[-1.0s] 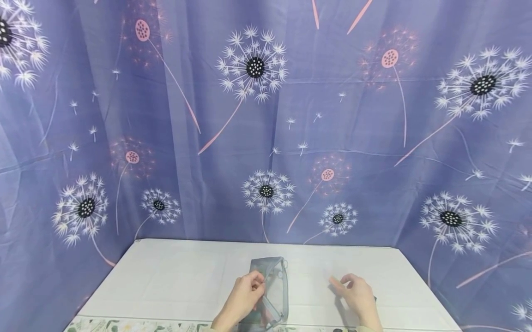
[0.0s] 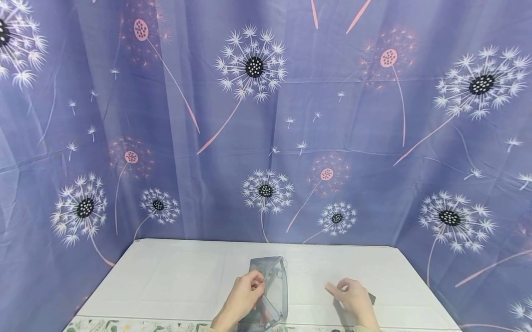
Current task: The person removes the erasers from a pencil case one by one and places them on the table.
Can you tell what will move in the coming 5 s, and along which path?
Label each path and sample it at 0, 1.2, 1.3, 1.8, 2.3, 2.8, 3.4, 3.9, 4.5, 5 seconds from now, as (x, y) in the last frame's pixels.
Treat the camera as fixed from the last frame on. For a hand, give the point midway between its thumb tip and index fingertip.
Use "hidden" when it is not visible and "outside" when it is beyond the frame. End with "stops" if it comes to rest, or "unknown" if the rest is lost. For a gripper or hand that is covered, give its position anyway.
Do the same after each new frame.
right hand: (334, 288) (334, 267) (330, 265) (306, 272) (281, 294) (271, 310) (274, 313) (283, 313) (274, 314) (269, 318)

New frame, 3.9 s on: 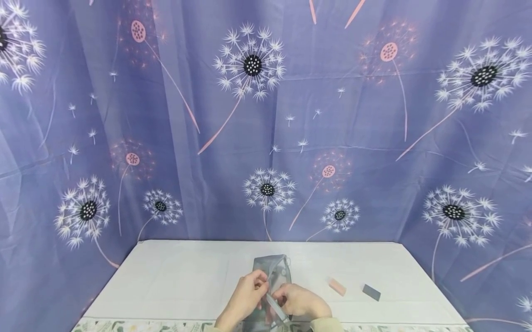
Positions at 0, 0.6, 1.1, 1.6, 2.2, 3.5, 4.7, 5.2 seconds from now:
pink eraser: hidden hidden hidden (280, 303) (300, 279) (333, 260) (327, 267) (328, 267)
right hand: (287, 311) (278, 312) (273, 316) (283, 307) (307, 282) (334, 261) (330, 267) (322, 261)

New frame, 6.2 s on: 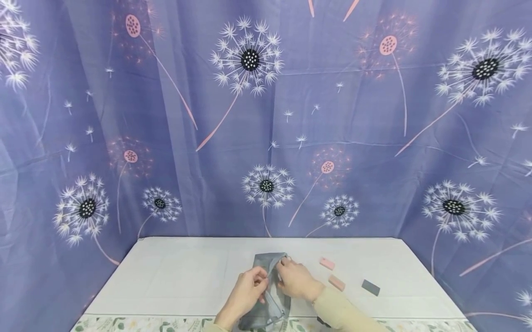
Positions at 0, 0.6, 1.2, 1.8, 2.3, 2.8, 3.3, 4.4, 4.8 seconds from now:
pale green eraser: hidden hidden hidden (281, 275) (296, 274) (316, 264) (341, 260) (353, 265) (352, 266)
right hand: (280, 275) (275, 271) (277, 270) (285, 277) (302, 276) (323, 267) (347, 264) (359, 268) (359, 269)

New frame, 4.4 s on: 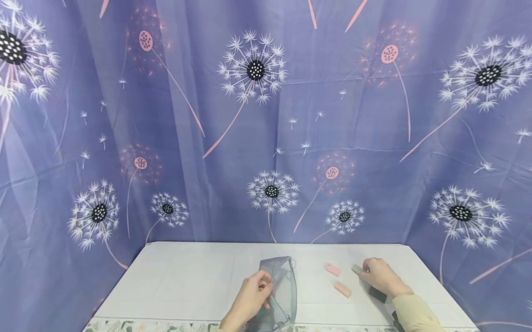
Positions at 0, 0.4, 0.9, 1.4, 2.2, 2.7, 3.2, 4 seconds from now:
right hand: (365, 274) (365, 275) (364, 265) (347, 263) (311, 273) (289, 280) (279, 283) (279, 282)

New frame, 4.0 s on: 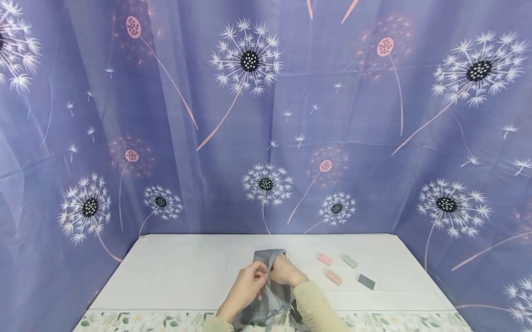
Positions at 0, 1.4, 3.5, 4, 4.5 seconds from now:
pale green eraser: hidden (303, 277) (397, 288) (398, 290) (400, 293)
right hand: (273, 272) (310, 281) (404, 293) unknown

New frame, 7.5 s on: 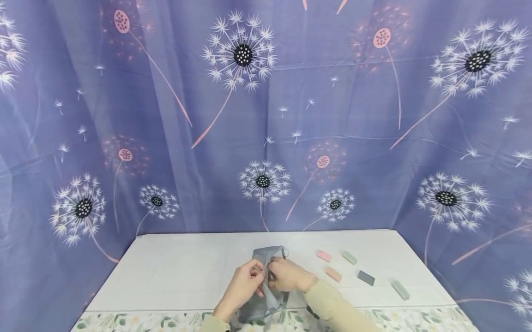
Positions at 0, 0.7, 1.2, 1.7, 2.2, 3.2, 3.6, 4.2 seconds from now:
mustard yellow eraser: hidden hidden (277, 278) (299, 277) (310, 282) (315, 285) (315, 286) hidden
right hand: (272, 282) (274, 285) (286, 279) (308, 279) (318, 286) (323, 291) (319, 283) (293, 280)

